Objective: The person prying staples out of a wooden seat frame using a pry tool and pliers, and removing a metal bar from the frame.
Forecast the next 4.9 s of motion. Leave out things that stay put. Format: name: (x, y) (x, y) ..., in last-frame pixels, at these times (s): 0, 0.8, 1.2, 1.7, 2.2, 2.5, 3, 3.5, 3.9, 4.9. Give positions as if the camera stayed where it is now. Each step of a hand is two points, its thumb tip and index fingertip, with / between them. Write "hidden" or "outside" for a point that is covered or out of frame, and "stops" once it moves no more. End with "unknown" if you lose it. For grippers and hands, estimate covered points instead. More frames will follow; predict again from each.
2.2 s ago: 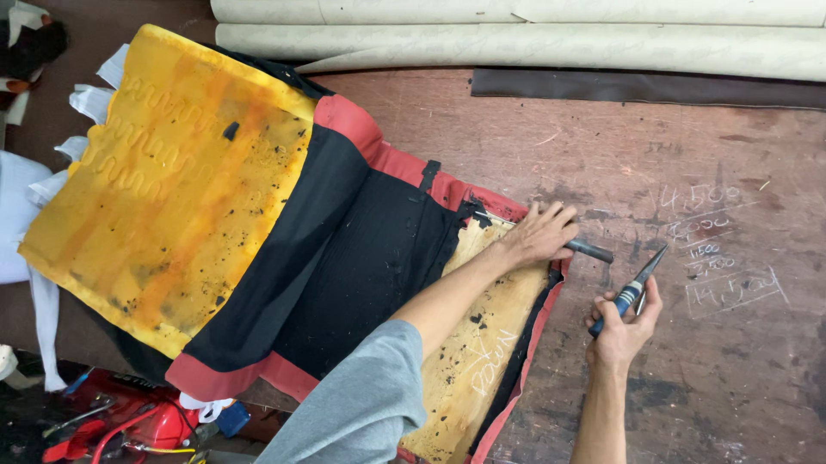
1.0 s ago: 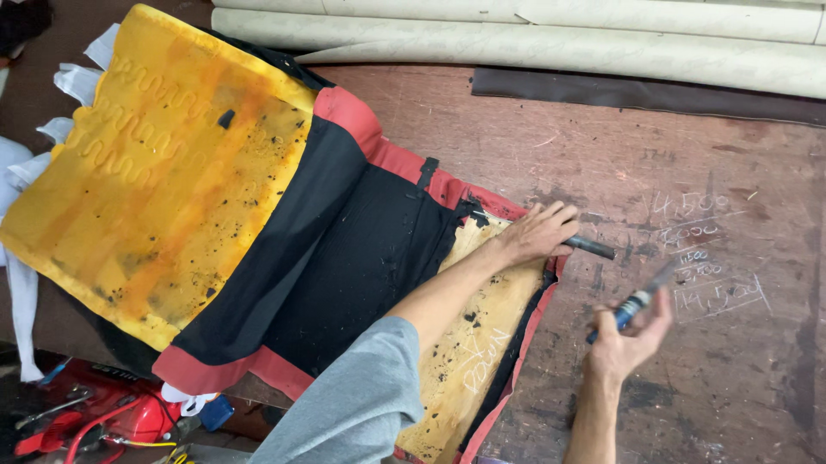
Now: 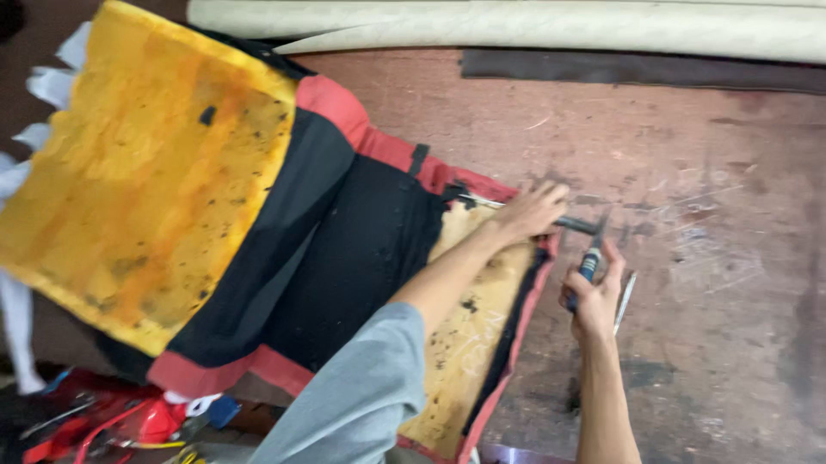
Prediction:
dark-handled pry tool: (568, 223) (563, 223) (477, 127) (474, 158) (430, 187) (439, 189) (445, 180) (452, 178) (454, 182) (452, 191)
blue-handled needle-nose pliers: (590, 262) (586, 279) (559, 272) (557, 268) (558, 268) (558, 269) (558, 272) (559, 269) (562, 269) (491, 226)
left hand: (554, 234)/(552, 213) (553, 228)/(555, 206) (496, 138)/(484, 144) (481, 162)/(463, 172) (435, 192)/(431, 192) (448, 193)/(442, 185) (452, 183)/(444, 179) (455, 184)/(448, 179) (452, 187)/(445, 183) (462, 196)/(457, 189)
right hand: (568, 278)/(602, 244) (565, 283)/(604, 253) (517, 276)/(578, 261) (522, 275)/(577, 255) (522, 276)/(576, 258) (522, 275)/(577, 259) (524, 274)/(578, 259) (525, 273)/(579, 259) (528, 270)/(580, 256) (488, 251)/(483, 235)

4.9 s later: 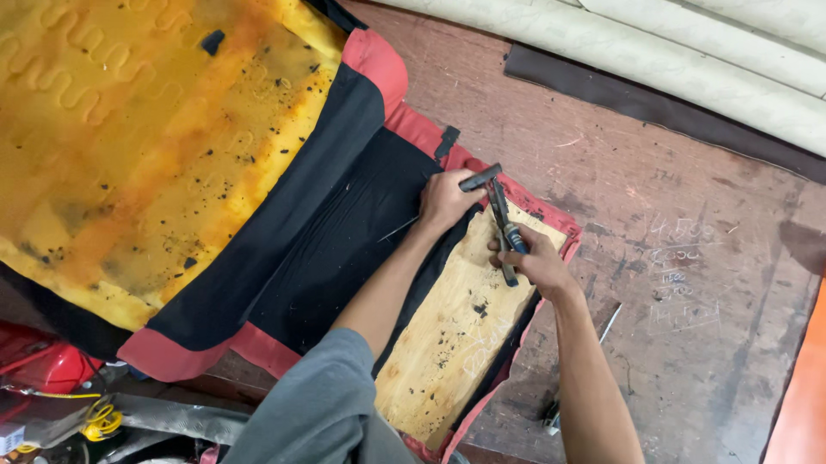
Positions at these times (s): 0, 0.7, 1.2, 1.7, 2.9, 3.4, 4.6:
dark-handled pry tool: (471, 183) (477, 171) (480, 171) (495, 170) (479, 177) (464, 170) (455, 213)
blue-handled needle-nose pliers: (507, 232) (521, 241) (519, 240) (509, 234) (518, 223) (521, 227) (549, 259)
wooden seat panel with red and black trim: (462, 322) (462, 322) (462, 322) (462, 322) (462, 322) (462, 322) (477, 310)
left hand: (483, 191)/(476, 182) (491, 181)/(476, 178) (489, 180)/(478, 177) (508, 178)/(499, 176) (486, 181)/(479, 176) (477, 176)/(467, 169) (469, 222)/(455, 216)
right hand: (501, 257)/(497, 238) (508, 257)/(510, 242) (506, 256)/(508, 241) (496, 253)/(499, 238) (511, 249)/(512, 225) (510, 251)/(512, 227) (529, 274)/(536, 262)

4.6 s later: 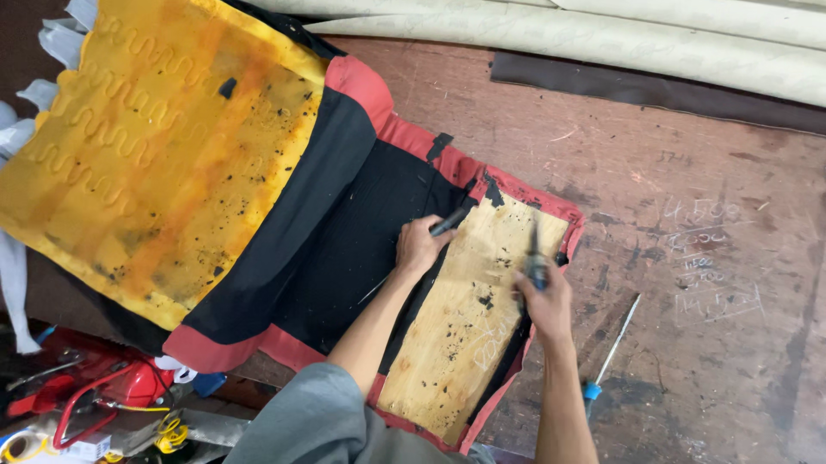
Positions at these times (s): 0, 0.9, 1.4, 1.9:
dark-handled pry tool: (443, 226) (585, 275) (525, 289) (425, 357)
blue-handled needle-nose pliers: (536, 260) (685, 423) hidden hidden
wooden seat panel with red and black trim: (470, 314) (616, 351) (712, 438) outside
left hand: (456, 233)/(444, 229) (604, 302)/(594, 266) (543, 317)/(540, 294) (432, 376)/(420, 367)
right hand: (518, 276)/(525, 266) (672, 405)/(686, 401) unknown

